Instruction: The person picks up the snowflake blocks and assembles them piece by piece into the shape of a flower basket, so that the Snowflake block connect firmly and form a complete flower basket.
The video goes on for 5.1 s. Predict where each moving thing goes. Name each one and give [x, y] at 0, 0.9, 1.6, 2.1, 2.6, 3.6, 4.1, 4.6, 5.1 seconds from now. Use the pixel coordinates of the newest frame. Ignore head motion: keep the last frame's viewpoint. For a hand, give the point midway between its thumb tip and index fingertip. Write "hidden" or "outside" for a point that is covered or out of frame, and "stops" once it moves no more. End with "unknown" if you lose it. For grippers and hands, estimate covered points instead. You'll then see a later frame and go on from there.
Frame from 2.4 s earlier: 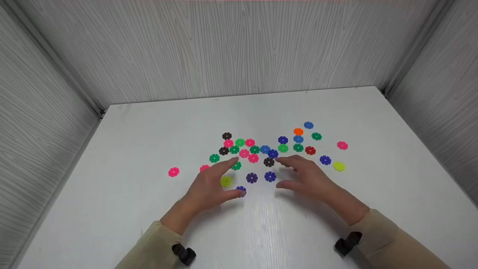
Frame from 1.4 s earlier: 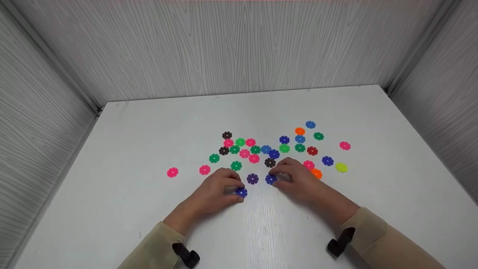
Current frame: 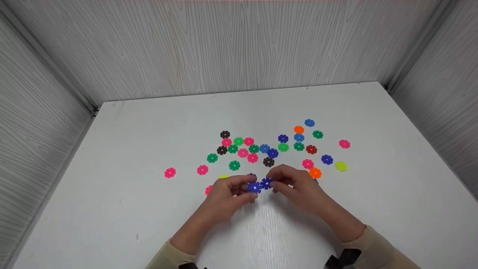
blue snowflake block: [255, 188] [257, 191] [249, 180] [249, 181] [250, 180] [254, 181] [256, 184] [249, 177] [246, 175]
blue snowflake block: [267, 183] [264, 187] [257, 174] [258, 174] [258, 173] [260, 173] [261, 174] [250, 168] [248, 165]
pink snowflake block: [308, 164] [308, 164] [308, 164] [308, 162] [308, 163] [265, 179] [264, 180] [256, 171] [255, 168]
left hand: [254, 183] [258, 187] [249, 177] [250, 177] [250, 177] [255, 179] [255, 182] [247, 175] [244, 173]
right hand: [265, 178] [264, 182] [304, 159] [305, 158] [302, 159] [261, 176] [264, 175] [293, 154] [309, 167]

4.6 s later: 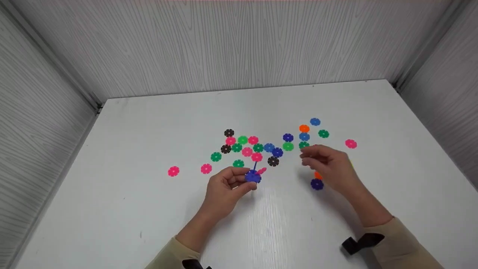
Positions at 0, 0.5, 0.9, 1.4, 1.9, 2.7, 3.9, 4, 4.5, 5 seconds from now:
blue snowflake block: [253, 177] [250, 175] [251, 175] [251, 175] [252, 175] [256, 178] [262, 182] [261, 182] [255, 175] [252, 173]
pink snowflake block: [261, 171] [260, 168] [261, 168] [260, 168] [261, 169] [266, 171] [266, 171] [266, 171] [258, 166] [255, 164]
orange snowflake block: [319, 175] [319, 173] [319, 173] [318, 172] [319, 171] [268, 179] [272, 178] [272, 178] [264, 172] [261, 168]
right hand: [298, 154] [314, 167] [314, 168] [314, 166] [312, 167] [267, 176] [271, 174] [272, 173] [305, 169] [308, 180]

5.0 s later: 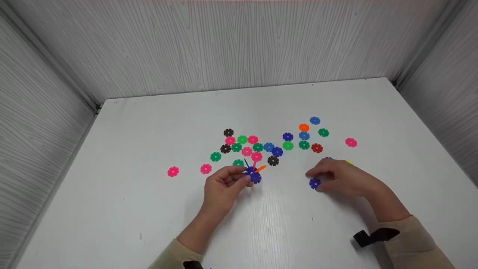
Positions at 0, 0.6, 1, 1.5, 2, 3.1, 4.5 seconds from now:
blue snowflake block: [252, 173] [251, 172] [250, 172] [253, 172] [258, 177] [260, 180] [261, 186]
blue snowflake block: [246, 163] [246, 163] [246, 163] [248, 163] [252, 167] [251, 174] [251, 183]
pink snowflake block: [255, 164] [254, 164] [254, 164] [256, 164] [260, 167] [258, 169] [258, 177]
blue snowflake block: [314, 183] [313, 181] [314, 180] [277, 178] [266, 177] [268, 180] [270, 184]
left hand: [246, 170] [245, 170] [245, 169] [247, 169] [253, 173] [254, 178] [258, 177]
right hand: [308, 179] [308, 177] [308, 177] [275, 174] [266, 173] [269, 176] [270, 178]

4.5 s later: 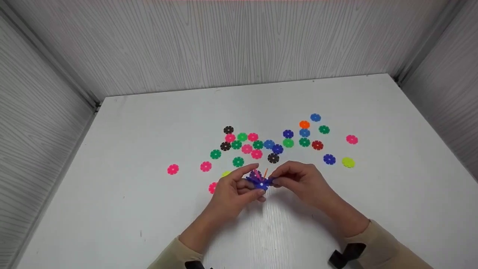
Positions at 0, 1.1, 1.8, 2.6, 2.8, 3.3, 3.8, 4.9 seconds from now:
blue snowflake block: [261, 184] [256, 178] [253, 174] [256, 175] [256, 175] [256, 178] [260, 177] [258, 183]
blue snowflake block: [251, 180] [245, 175] [242, 172] [244, 174] [244, 174] [244, 176] [249, 179] hidden
pink snowflake block: [258, 174] [251, 169] [247, 165] [249, 167] [249, 166] [249, 168] [253, 169] [246, 182]
orange snowflake block: [266, 173] [260, 167] [255, 163] [258, 164] [258, 164] [257, 166] [260, 165] [251, 176]
blue snowflake block: [270, 182] [267, 172] [262, 167] [265, 169] [265, 169] [266, 171] [268, 168] [258, 172]
blue snowflake block: [329, 159] hidden [329, 159] [268, 175] [268, 175] [268, 178] [272, 176] [266, 175]
left hand: [258, 175] [253, 168] [249, 164] [252, 166] [252, 166] [254, 168] [254, 169] [258, 173]
right hand: [270, 175] [292, 155] [324, 154] [268, 172] [267, 173] [265, 176] [269, 173] [282, 154]

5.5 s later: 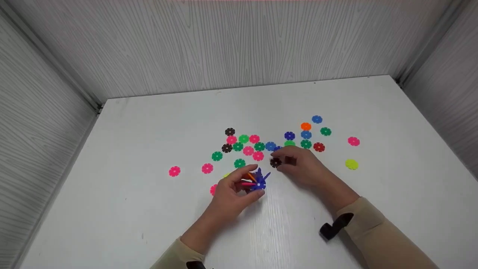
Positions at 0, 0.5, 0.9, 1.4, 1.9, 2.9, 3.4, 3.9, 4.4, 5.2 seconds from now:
blue snowflake block: [258, 185] [257, 184] [257, 182] [257, 183] [257, 184] [241, 172] [247, 174] [254, 177] [257, 174] [258, 172]
pink snowflake block: [248, 184] [247, 184] [246, 183] [245, 185] [247, 186] [229, 175] [235, 178] [245, 182] [251, 180] [251, 179]
orange snowflake block: [252, 177] [251, 176] [249, 176] [248, 177] [248, 179] [232, 166] [237, 170] [244, 174] stops
blue snowflake block: [258, 173] [258, 173] [256, 172] [255, 172] [255, 173] [237, 161] [242, 166] [250, 167] stops
blue snowflake block: [267, 176] [266, 175] [264, 173] [263, 172] [263, 172] [245, 160] [250, 163] [257, 167] [260, 165] [258, 163]
dark brown snowflake block: [276, 162] [280, 171] [270, 180] [270, 179] [269, 179] [251, 165] [257, 169] [263, 172] [267, 168] [266, 164]
purple snowflake block: hidden hidden hidden hidden hidden [257, 178] [274, 181] [271, 179] [272, 173] [270, 172]
left hand: [258, 174] [258, 174] [256, 174] [256, 179] [257, 180] [240, 166] [246, 170] [254, 176] stops
right hand: [271, 158] [273, 170] [267, 176] [265, 177] [263, 178] [253, 174] [264, 180] [262, 177] [263, 171] [265, 169]

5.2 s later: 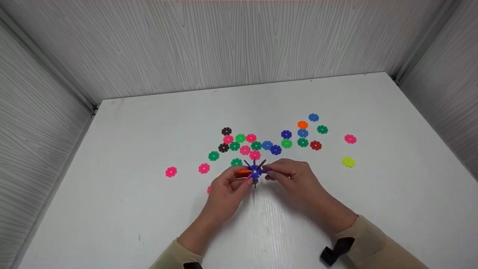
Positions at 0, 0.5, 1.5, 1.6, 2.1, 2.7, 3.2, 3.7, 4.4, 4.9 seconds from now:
blue snowflake block: [255, 171] [255, 175] [258, 181] [256, 182] [255, 180] [252, 178] [252, 178] [251, 176] stops
blue snowflake block: [255, 185] [256, 187] [263, 191] [262, 192] [261, 191] [259, 188] [258, 188] [258, 187] [260, 185] [262, 182]
orange snowflake block: [244, 172] [244, 176] [247, 184] [246, 186] [245, 185] [243, 183] [242, 183] [242, 182] [244, 181] [247, 179]
blue snowflake block: [247, 164] [247, 168] [247, 176] [247, 178] [244, 177] stops
blue snowflake block: [255, 162] [254, 165] [252, 170] [251, 172] [250, 171] [247, 169] stops
blue snowflake block: [276, 149] [276, 149] [276, 149] [276, 149] [276, 149] [275, 153] [277, 164] [278, 168] [265, 172] [264, 171]
right hand: [261, 168] [264, 169] [264, 172] [263, 172] [267, 166] [271, 147] [271, 157] [271, 167] [260, 170] [262, 167]

